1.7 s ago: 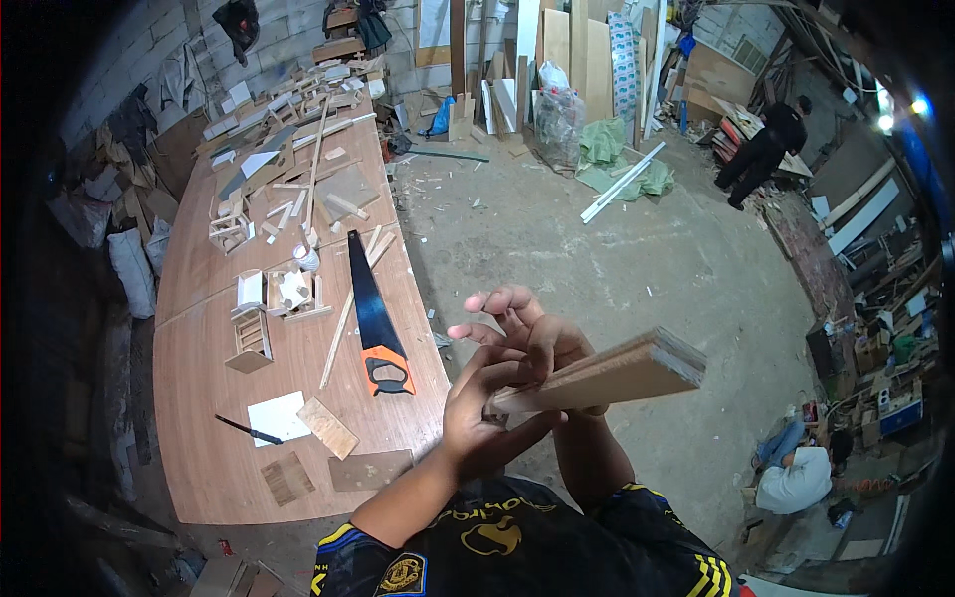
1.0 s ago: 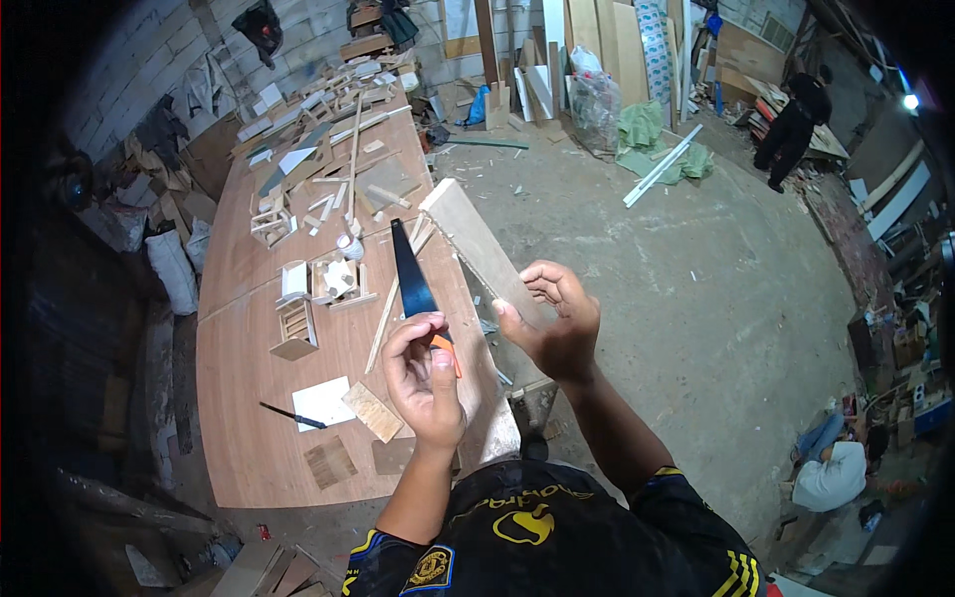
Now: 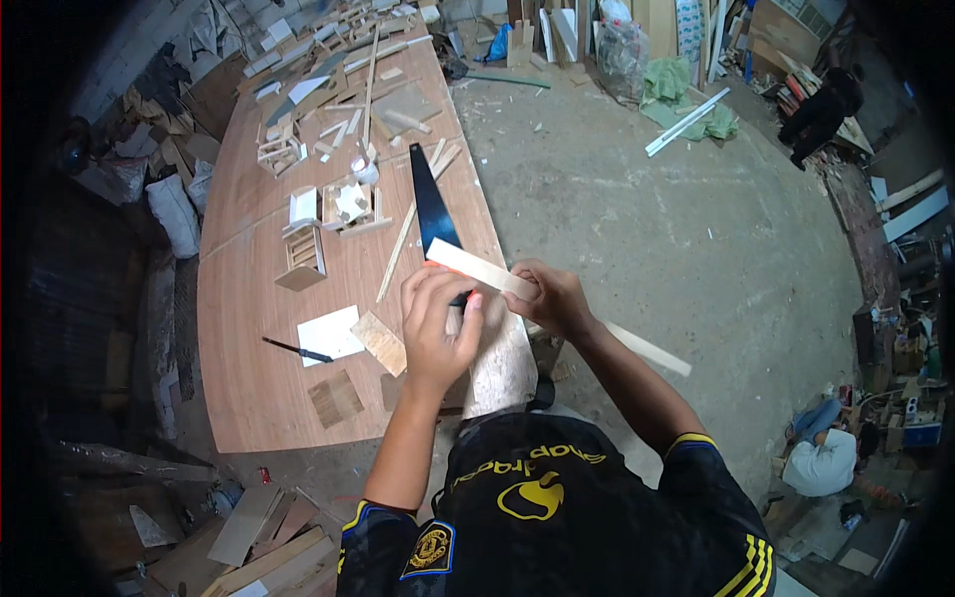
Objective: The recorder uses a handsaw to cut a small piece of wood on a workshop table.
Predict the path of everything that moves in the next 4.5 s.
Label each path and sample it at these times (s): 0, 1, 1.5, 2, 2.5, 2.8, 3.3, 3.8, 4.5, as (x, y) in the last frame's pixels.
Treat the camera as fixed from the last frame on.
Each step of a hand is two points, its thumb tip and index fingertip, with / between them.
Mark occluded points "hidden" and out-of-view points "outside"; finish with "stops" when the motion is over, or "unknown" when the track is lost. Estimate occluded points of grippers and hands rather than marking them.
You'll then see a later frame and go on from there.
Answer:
long pale wooden strip: (555, 303) (602, 296) (597, 296) (599, 294) (598, 294) (596, 293) (594, 300) (599, 293) (604, 291)
handsaw with orange handle: (434, 221) (434, 221) (434, 221) (434, 221) (434, 221) (434, 221) (437, 235) (491, 207) (525, 268)
left hand: (474, 297)/(469, 284) (515, 337)/(515, 318) (518, 333)/(521, 312) (519, 331)/(521, 313) (520, 333)/(522, 313) (520, 333)/(522, 314) (527, 335)/(529, 314) (526, 329)/(527, 311) (519, 330)/(520, 323)
right hand: (510, 295)/(520, 268) (530, 332)/(526, 318) (532, 329)/(528, 314) (531, 330)/(529, 315) (531, 331)/(530, 316) (535, 328)/(529, 310) (463, 308)/(464, 299) (516, 277)/(523, 261) (554, 326)/(560, 329)

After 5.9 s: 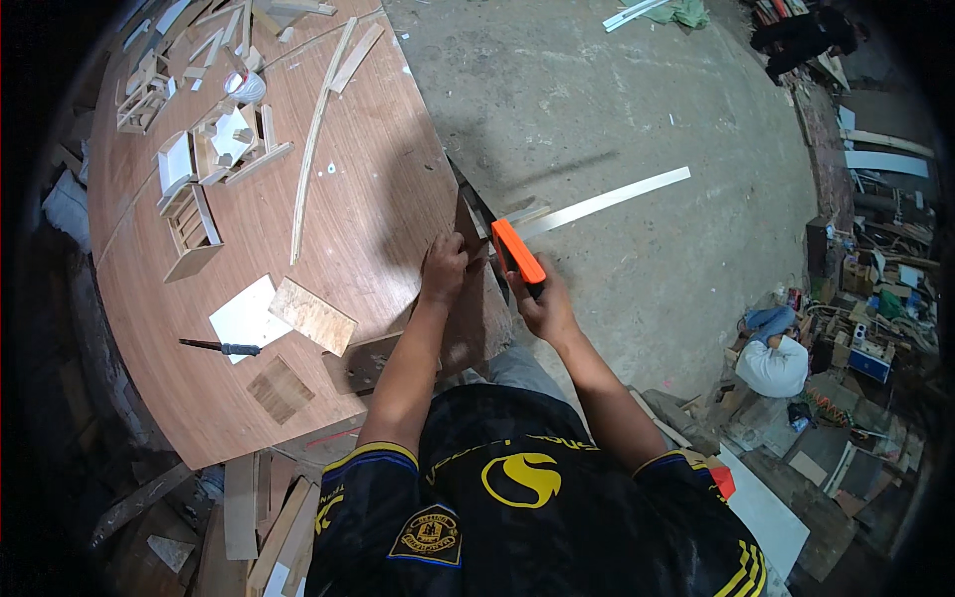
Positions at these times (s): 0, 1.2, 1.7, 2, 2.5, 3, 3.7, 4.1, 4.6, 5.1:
handsaw with orange handle: (498, 231) (506, 255) (533, 308) (552, 349) (609, 398) (540, 187) (505, 215) (502, 228) (498, 226) (508, 258)
left hand: (466, 258)/(462, 258) (466, 256)/(469, 250) (474, 256)/(473, 249) (478, 256)/(475, 250) (482, 257)/(478, 244) (482, 245)/(472, 241) (453, 231)/(448, 212) (455, 231)/(453, 201) stops
right hand: (512, 276)/(521, 267) (525, 319)/(534, 304) (553, 377)/(557, 366) (571, 423)/(578, 415) (624, 481)/(633, 475) (559, 248)/(562, 244) (521, 262)/(525, 255) (521, 278)/(525, 274) (517, 276)/(522, 266) (531, 326)/(541, 319)

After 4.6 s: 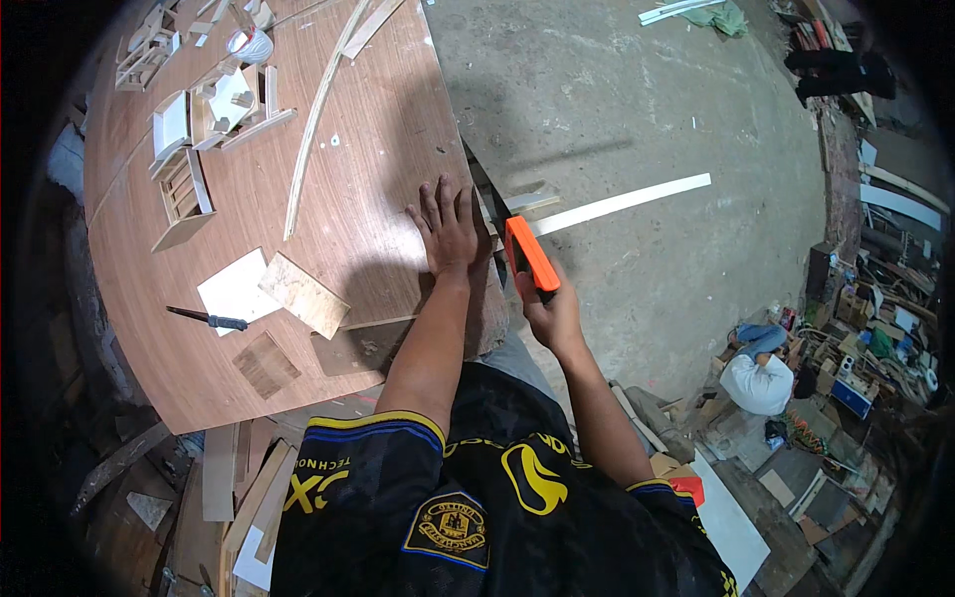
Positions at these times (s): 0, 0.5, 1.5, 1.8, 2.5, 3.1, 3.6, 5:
handsaw with orange handle: (509, 227) (518, 265) (558, 332) (539, 290) (521, 245) (521, 260) (524, 273) (524, 260)
right hand: (521, 278)/(527, 267) (530, 333)/(540, 326) (576, 416)/(586, 407) (550, 363)/(557, 356) (530, 302)/(538, 297) (536, 319)/(545, 310) (533, 330)/(543, 318) (528, 320)/(536, 311)

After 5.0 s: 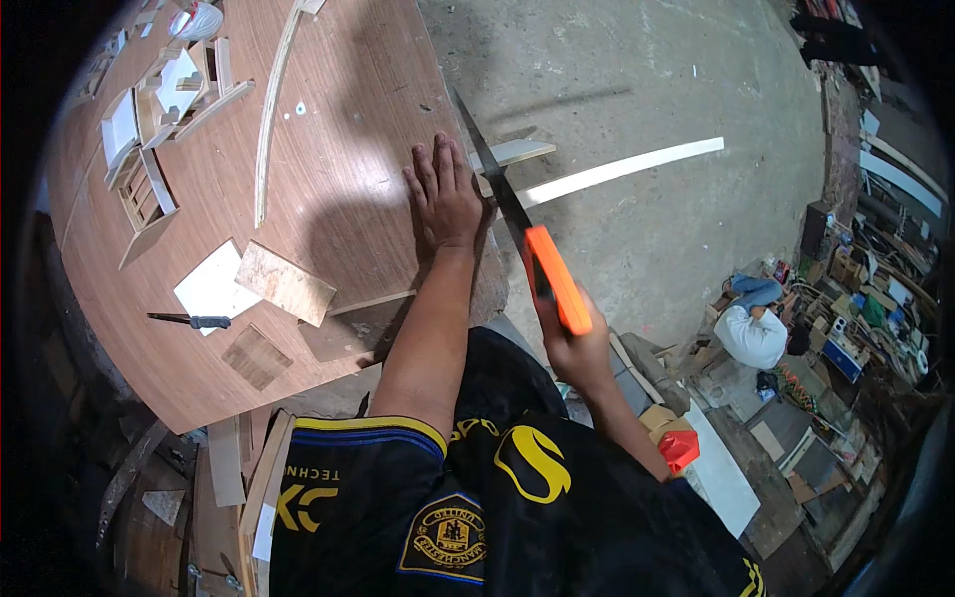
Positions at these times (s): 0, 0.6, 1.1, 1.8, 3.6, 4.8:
handsaw with orange handle: (527, 233) (515, 198) (518, 212) (528, 239) (528, 223) (553, 266)
right hand: (532, 300)/(541, 289) (526, 272)/(535, 265) (531, 281)/(538, 265) (538, 317)/(546, 305) (544, 314)/(553, 297) (567, 335)/(574, 316)

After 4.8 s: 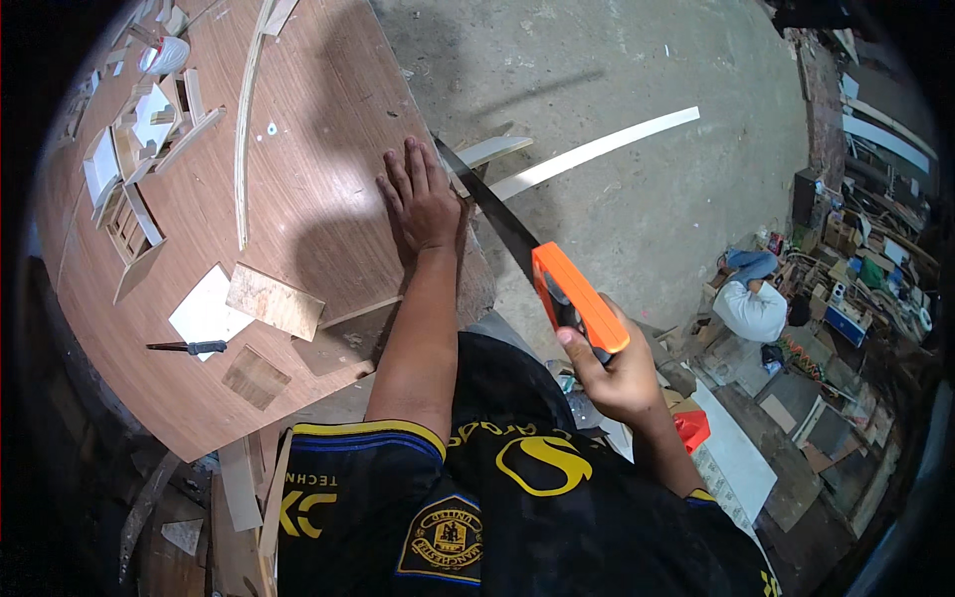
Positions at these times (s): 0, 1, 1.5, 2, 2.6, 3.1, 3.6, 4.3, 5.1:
handsaw with orange handle: (534, 257) (502, 197) (495, 189) (509, 200) (523, 256) (528, 252) (519, 219) (516, 236) (504, 208)
right hand: (554, 326)/(561, 306) (524, 262)/(531, 244) (518, 260)/(527, 242) (516, 259)/(528, 243) (541, 324)/(546, 299) (548, 320)/(556, 300) (543, 293)/(548, 271) (544, 302)/(552, 284) (528, 279)/(536, 262)

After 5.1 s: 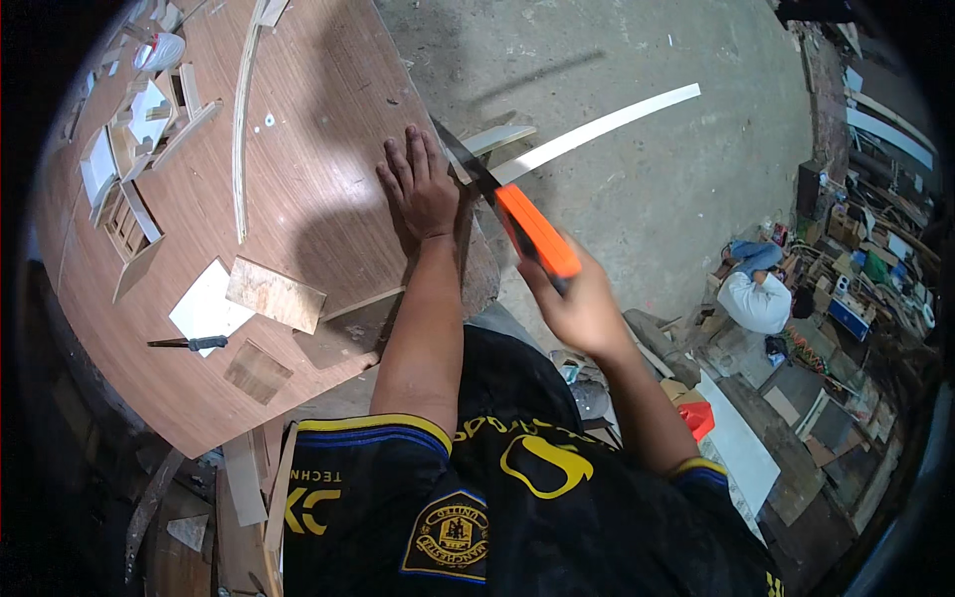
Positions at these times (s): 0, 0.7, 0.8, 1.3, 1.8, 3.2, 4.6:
long pale wooden strip: (583, 133) (582, 129) (588, 135) (581, 124) (579, 127) hidden (512, 165)
handsaw with orange handle: (500, 199) (511, 212) (493, 189) (502, 198) (512, 210) (546, 259) (646, 245)
left hand: (432, 166)/(419, 132) (431, 163)/(415, 130) (435, 165)/(421, 132) (436, 162)/(423, 133) (433, 165)/(418, 132) (430, 163)/(415, 132) (423, 210)/(406, 185)
right hand: (527, 271)/(535, 253) (534, 293)/(544, 271) (521, 261)/(530, 243) (525, 275)/(537, 256) (535, 285)/(548, 267) (576, 345)/(585, 321) (653, 305)/(655, 295)

